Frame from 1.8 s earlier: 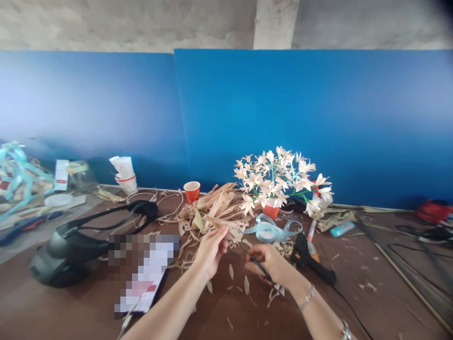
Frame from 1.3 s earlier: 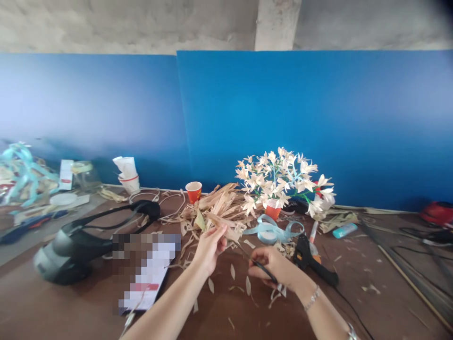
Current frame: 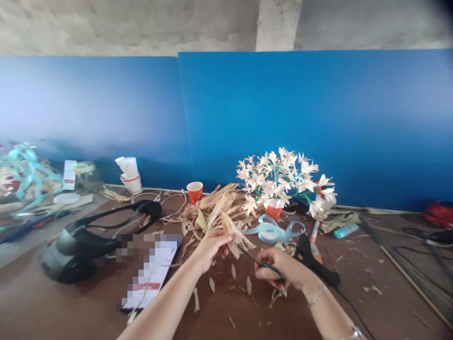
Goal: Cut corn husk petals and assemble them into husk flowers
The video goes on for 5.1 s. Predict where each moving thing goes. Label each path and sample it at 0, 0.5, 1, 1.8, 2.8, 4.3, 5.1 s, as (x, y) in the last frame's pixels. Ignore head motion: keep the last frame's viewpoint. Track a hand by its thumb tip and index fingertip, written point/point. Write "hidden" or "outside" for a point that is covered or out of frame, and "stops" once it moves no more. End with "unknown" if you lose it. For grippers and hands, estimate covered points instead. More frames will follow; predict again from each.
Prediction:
black-handled scissors: (260, 263) (260, 265) (261, 265) (260, 252) (257, 255) (257, 247) (256, 253)
dried corn husk piece: (232, 230) (234, 231) (231, 229) (219, 223) (227, 228) (235, 237) (227, 234)
left hand: (236, 235)/(234, 241) (237, 237)/(235, 243) (234, 235)/(230, 239) (225, 220)/(221, 232) (234, 231)/(232, 230) (246, 246)/(249, 248) (235, 233)/(233, 231)
right hand: (256, 275)/(258, 273) (256, 277)/(259, 274) (256, 279)/(258, 276) (250, 257)/(254, 258) (244, 255)/(247, 250) (251, 255)/(253, 258) (249, 262)/(250, 260)

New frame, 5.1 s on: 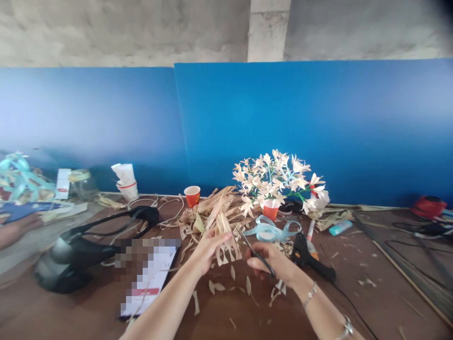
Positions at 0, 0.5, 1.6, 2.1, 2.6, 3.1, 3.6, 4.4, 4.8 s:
black-handled scissors: (254, 253) (254, 268) (254, 266) (254, 262) (251, 259) (248, 257) stops
dried corn husk piece: (226, 236) (226, 240) (229, 233) (222, 229) (224, 230) (226, 232) (228, 234) (227, 232) (221, 227)
left hand: (233, 234)/(231, 233) (234, 243)/(233, 238) (234, 240)/(235, 240) (227, 228)/(224, 229) (229, 229)/(226, 228) (233, 230)/(233, 234) (238, 234)/(242, 237) (235, 232)/(237, 231) (226, 227)/(224, 227)
right hand: (248, 262)/(249, 261) (253, 282)/(249, 279) (255, 277)/(257, 281) (244, 267)/(245, 266) (241, 266)/(245, 264) (238, 263)/(239, 259) (237, 255)/(239, 254) (235, 253)/(241, 257) (234, 259)/(241, 260)

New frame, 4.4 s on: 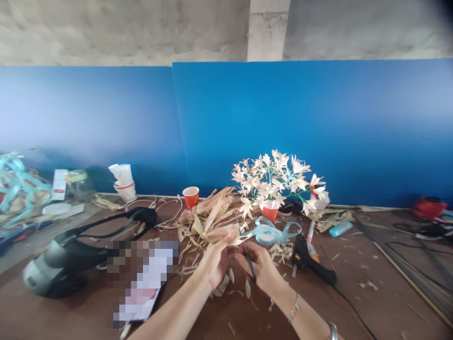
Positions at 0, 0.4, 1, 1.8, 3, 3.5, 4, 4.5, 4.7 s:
left hand: (234, 234)/(236, 233) (225, 229)/(223, 229) (233, 234)/(231, 236) (224, 229)/(220, 234) (232, 230)/(233, 239) (232, 233)/(232, 240) (232, 232)/(233, 240) (233, 232)/(231, 242) (233, 232)/(230, 242)
right hand: (234, 255)/(240, 259) (233, 261)/(240, 262) (233, 259)/(237, 260) (233, 264)/(239, 264) (232, 264)/(236, 263) (233, 261)/(235, 259) stops

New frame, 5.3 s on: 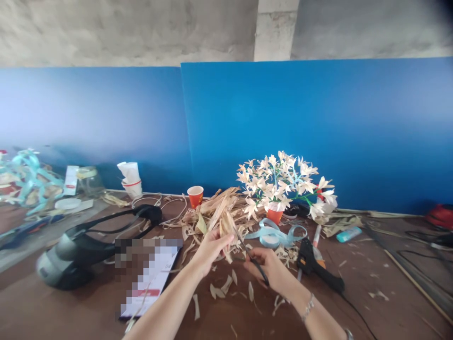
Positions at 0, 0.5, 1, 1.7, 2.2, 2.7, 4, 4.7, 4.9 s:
black-handled scissors: (253, 259) (253, 260) (252, 263) (251, 264) (253, 264) (254, 264) (255, 264) (264, 250) (260, 254)
dried corn husk piece: (227, 230) (228, 230) (227, 228) (227, 227) (226, 225) (228, 226) (230, 232) (242, 245) (242, 250)
left hand: (235, 235)/(229, 244) (232, 233)/(232, 236) (229, 229)/(228, 232) (230, 230)/(227, 232) (230, 229)/(229, 228) (233, 233)/(231, 230) (235, 235)/(232, 236) (246, 250)/(247, 247) (243, 244)/(243, 247)
right hand: (241, 264)/(249, 268) (243, 267)/(251, 271) (243, 272)/(249, 274) (243, 272)/(250, 275) (241, 268)/(249, 273) (241, 268)/(249, 270) (243, 267)/(248, 268) (252, 251)/(255, 241) (252, 255)/(252, 243)

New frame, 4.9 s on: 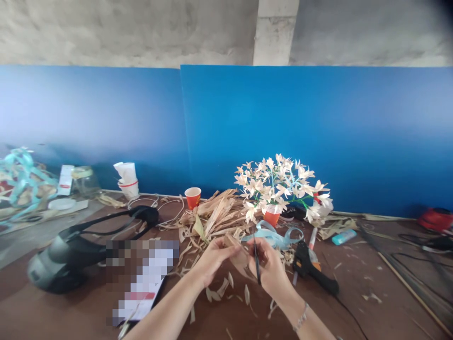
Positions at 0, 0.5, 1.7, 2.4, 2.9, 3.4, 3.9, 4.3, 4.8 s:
black-handled scissors: (256, 257) (255, 261) (251, 271) (254, 262) (253, 257) (252, 262) (255, 255) (257, 257) (261, 268)
dried corn husk piece: (239, 252) (231, 245) (221, 241) (224, 241) (233, 246) (211, 225) (217, 229) stops
left hand: (240, 246)/(240, 249) (234, 238)/(232, 238) (228, 238)/(223, 239) (231, 237)/(229, 234) (242, 244)/(240, 241) (216, 230)/(205, 216) (238, 256)/(250, 256) (227, 238)/(230, 241) (240, 253)/(242, 255)
right hand: (248, 258)/(249, 245) (244, 261)/(244, 255) (246, 281)/(245, 283) (243, 266)/(243, 257) (244, 260)/(246, 250) (238, 263)/(242, 252) (242, 261)/(245, 252) (249, 256)/(255, 252) (258, 271)/(266, 267)

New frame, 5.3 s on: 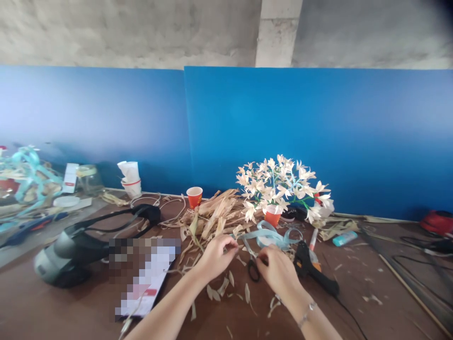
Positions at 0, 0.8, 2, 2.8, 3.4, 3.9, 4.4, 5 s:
small husk petal: (231, 279) (231, 279) (231, 279) (231, 279) (231, 279) (231, 279) (242, 252) (244, 252)
left hand: (236, 248)/(239, 251) (241, 255)/(242, 259) (237, 247)/(240, 243) (237, 247)/(239, 258) (225, 236)/(228, 241) (225, 234)/(229, 234) (237, 244)/(241, 248) (240, 253)/(240, 261)
right hand: (259, 257)/(259, 260) (251, 255)/(249, 260) (255, 249)/(252, 252) (259, 248)/(257, 250) (248, 255)/(245, 262) (238, 271)/(230, 265) (245, 253)/(245, 257) (250, 253)/(248, 259)

